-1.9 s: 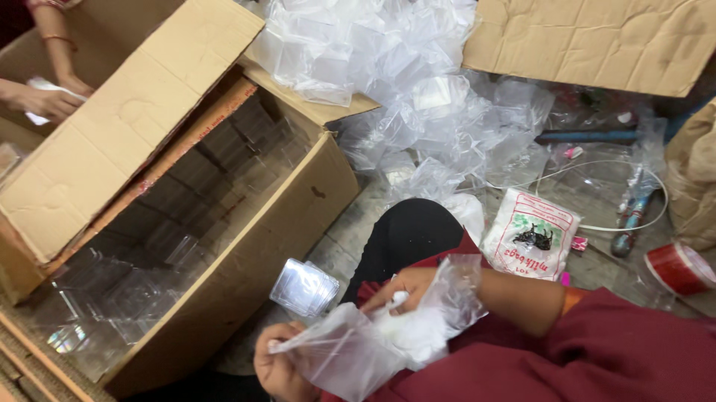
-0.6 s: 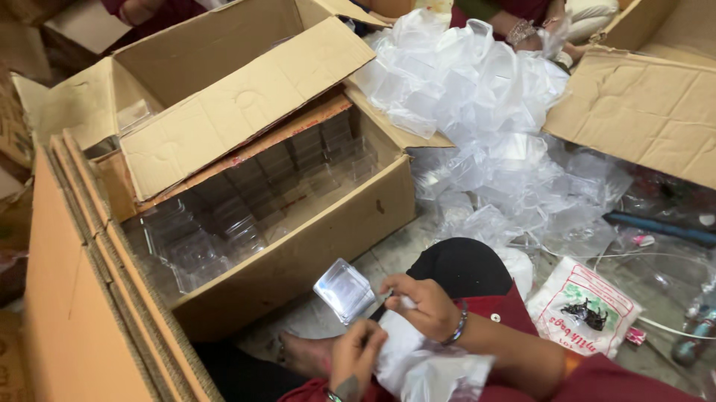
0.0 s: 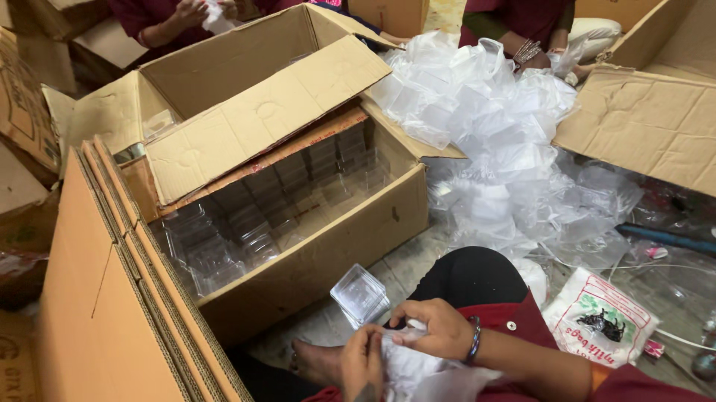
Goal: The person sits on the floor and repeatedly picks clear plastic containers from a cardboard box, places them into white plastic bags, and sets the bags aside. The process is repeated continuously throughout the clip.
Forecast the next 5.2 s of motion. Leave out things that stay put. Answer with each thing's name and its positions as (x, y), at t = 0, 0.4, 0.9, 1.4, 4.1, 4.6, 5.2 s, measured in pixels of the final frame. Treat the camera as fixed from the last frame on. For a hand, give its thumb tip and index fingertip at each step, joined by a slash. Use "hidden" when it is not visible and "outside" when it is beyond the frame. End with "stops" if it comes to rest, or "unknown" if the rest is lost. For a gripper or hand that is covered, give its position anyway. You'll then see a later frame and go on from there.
bunch of white plastic bags: (423, 374) (424, 370) (400, 329) (379, 330) hidden hidden (374, 335)
thin translucent plastic bag: (399, 352) (398, 348) (359, 303) (353, 313) hidden hidden (351, 318)
left hand: (376, 333)/(377, 330) (371, 332)/(377, 341) (326, 308)/(320, 306) (326, 304)/(323, 295) unknown
right hand: (398, 335)/(399, 324) (405, 320)/(403, 330) (376, 281)/(382, 277) (372, 290)/(367, 277) unknown

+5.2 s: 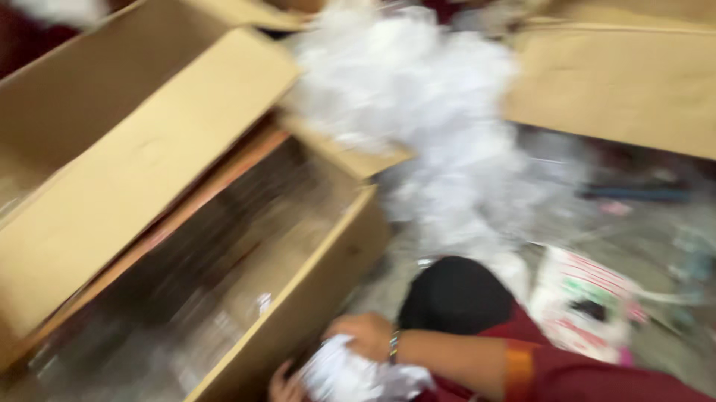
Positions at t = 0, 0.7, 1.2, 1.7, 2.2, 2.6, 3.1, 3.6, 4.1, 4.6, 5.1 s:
bunch of white plastic bags: (364, 377) (376, 373) (374, 367) (380, 353) (383, 366) (385, 363) (408, 380) (414, 368) (388, 346) (389, 368) (366, 375)
clear square plastic container: (333, 363) (330, 361) (431, 203) hidden hidden hidden hidden hidden hidden hidden hidden
clear square plastic container: hidden hidden hidden hidden hidden hidden (340, 343) (359, 341) (345, 338) (355, 314) hidden
thin translucent plastic bag: (333, 366) (331, 365) (421, 202) hidden hidden hidden hidden hidden hidden hidden hidden
thin translucent plastic bag: hidden hidden hidden hidden hidden hidden (348, 375) (370, 351) (351, 344) (355, 316) hidden
left hand: (299, 349)/(289, 332) (295, 370)/(301, 366) (382, 207)/(388, 200) (341, 337)/(332, 334) (343, 353)/(334, 345) (340, 352)/(335, 350) (307, 368)/(317, 374) (336, 359)/(328, 354) (313, 352)/(304, 355) (359, 325)/(370, 317) (376, 226)/(372, 211)
right hand: (344, 345)/(326, 332) (335, 336)/(333, 327) (333, 310)/(332, 309) (346, 307)/(341, 318) (352, 316)/(348, 325) (357, 326)/(356, 328) (368, 342)/(376, 347) (368, 321)/(362, 313) (351, 318)/(345, 312) (338, 323)/(335, 319) (319, 316)/(324, 314)

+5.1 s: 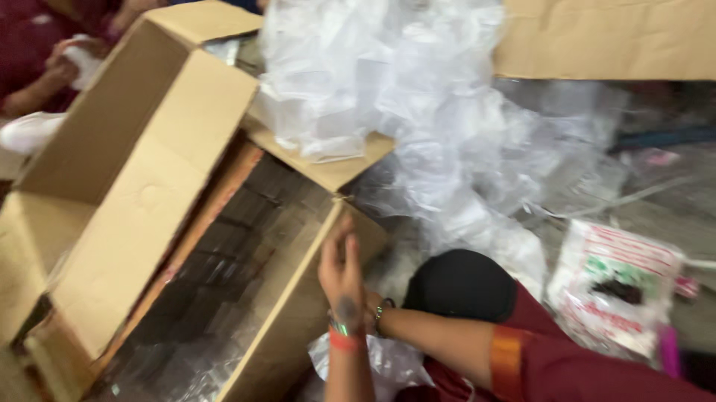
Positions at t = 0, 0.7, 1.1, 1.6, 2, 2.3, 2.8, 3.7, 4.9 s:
bunch of white plastic bags: (386, 369) (390, 364) (388, 364) (398, 366) (397, 337) (410, 360) (408, 371) (404, 344) (398, 332)
thin translucent plastic bag: hidden hidden hidden (347, 339) hidden hidden hidden hidden (366, 322)
left hand: (352, 240)/(349, 223) (332, 351)/(334, 352) (333, 349)/(335, 346) (340, 348)/(332, 332) (414, 369)/(414, 358) (367, 355)/(352, 348) (366, 343)/(359, 339) (360, 330)/(366, 331) (338, 324)/(347, 320)
right hand: (334, 317)/(340, 313) (337, 334)/(340, 326) (337, 319)/(343, 329) (353, 334)/(344, 332) (363, 295)/(370, 298) (366, 319)/(375, 316) (365, 324)/(377, 326) (366, 321)/(370, 318) (360, 298)/(366, 311)

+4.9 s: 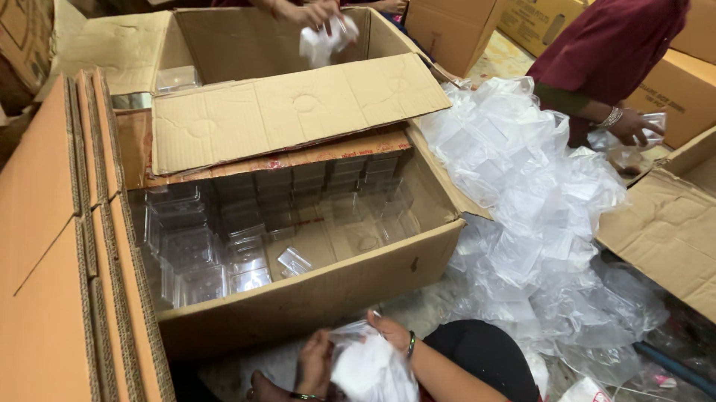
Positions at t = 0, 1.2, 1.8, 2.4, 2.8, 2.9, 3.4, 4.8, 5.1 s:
bunch of white plastic bags: (375, 371) (372, 378) (378, 398) outside outside outside outside (376, 397) (388, 393)
clear square plastic container: hidden (343, 343) (346, 348) (508, 238) hidden hidden hidden hidden hidden
thin translucent plastic bag: (352, 341) (346, 351) (346, 350) (502, 231) hidden hidden hidden hidden hidden
stack of clear plastic containers: hidden hidden hidden hidden hidden hidden (373, 221) (314, 389) (328, 359)
left hand: (328, 324)/(336, 327) (319, 331)/(322, 324) (316, 340)/(322, 338) (479, 224)/(486, 221) (461, 244)/(462, 239) (430, 232)/(430, 227) (374, 201)/(366, 212) (303, 393)/(291, 366) (325, 362)/(307, 352)
right hand: (363, 317)/(357, 332) (353, 328)/(346, 321) (353, 344)/(347, 332) (337, 350)/(326, 338) (337, 348)/(332, 333) (339, 356)/(336, 345) (332, 394)/(330, 388) (361, 336)/(360, 333) (372, 332)/(373, 330)

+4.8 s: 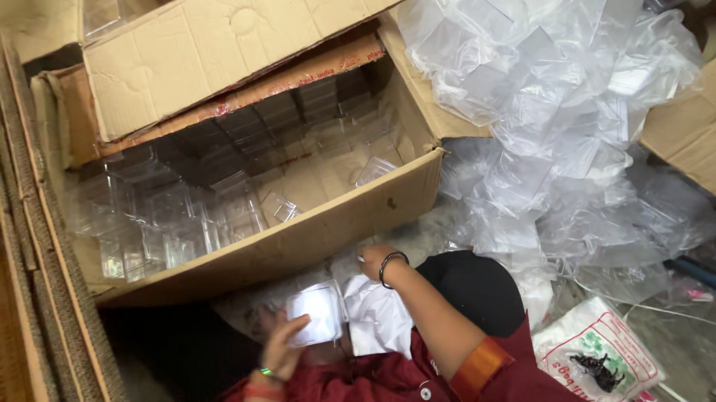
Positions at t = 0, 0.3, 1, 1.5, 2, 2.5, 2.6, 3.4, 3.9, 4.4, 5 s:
bunch of white plastic bags: (377, 315) (385, 313) (387, 324) (395, 322) (389, 317) (396, 323) (396, 325) (395, 337) (389, 300) (404, 300) (387, 352)
stack of clear plastic containers: (314, 314) (331, 285) (334, 282) (334, 282) (334, 282) (334, 282) (334, 282) (334, 282) (334, 282) hidden hidden
stack of clear plastic containers: (364, 128) (364, 128) (377, 135) (379, 135) (326, 283) (320, 290) (320, 290) (320, 290) (320, 290) hidden hidden
stack of clear plastic containers: hidden hidden hidden hidden hidden hidden hidden (382, 200) (347, 112) (305, 348) (330, 286)
left hand: (304, 318)/(297, 294) (329, 288)/(315, 278) (405, 147)/(382, 109) (375, 127)/(361, 121) (314, 287)/(308, 270) (346, 168)/(326, 140) (376, 132)/(369, 106) (388, 207)/(393, 205) (348, 154)/(312, 65) (295, 387)/(266, 298) (316, 289)/(309, 267)
right hand: (360, 263)/(361, 260) (367, 261)/(371, 258) (367, 293)/(368, 286) (368, 274)/(367, 269) (365, 280)/(357, 270) (375, 274)/(370, 262) (377, 279)/(372, 267) (373, 296)/(368, 287) (371, 267)/(362, 258) (383, 267)/(375, 254) (357, 306)/(359, 271)

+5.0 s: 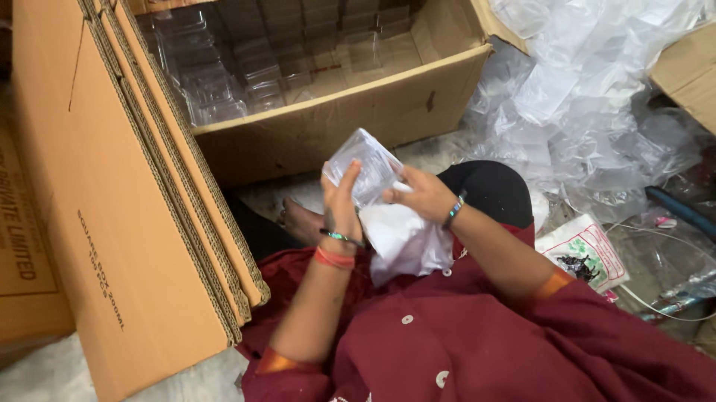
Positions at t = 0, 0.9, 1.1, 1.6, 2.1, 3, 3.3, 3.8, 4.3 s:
bunch of white plastic bags: (405, 240) (436, 251) (436, 254) (430, 254) (423, 264) (362, 191) (372, 194) (376, 200) (366, 182)
clear square plastic container: hidden (365, 156) (365, 156) (365, 156) (365, 156) (343, 141) (360, 150) (350, 147) (338, 147)
thin translucent plastic bag: hidden hidden hidden hidden hidden (335, 162) (345, 167) (348, 170) (333, 156)
left hand: (354, 167)/(343, 155) (424, 225)/(417, 214) (408, 226)/(409, 227) (406, 222)/(405, 222) (397, 223)/(397, 230) (300, 157)/(298, 139) (317, 147)/(313, 148) (319, 147)/(323, 143) (300, 146)/(301, 135)
right hand: (383, 196)/(384, 170) (445, 204)/(429, 187) (435, 224)/(423, 206) (439, 208)/(440, 220) (431, 226)/(428, 229) (379, 152)/(378, 128) (384, 155)/(380, 116) (382, 163)/(367, 138) (356, 122)/(339, 110)

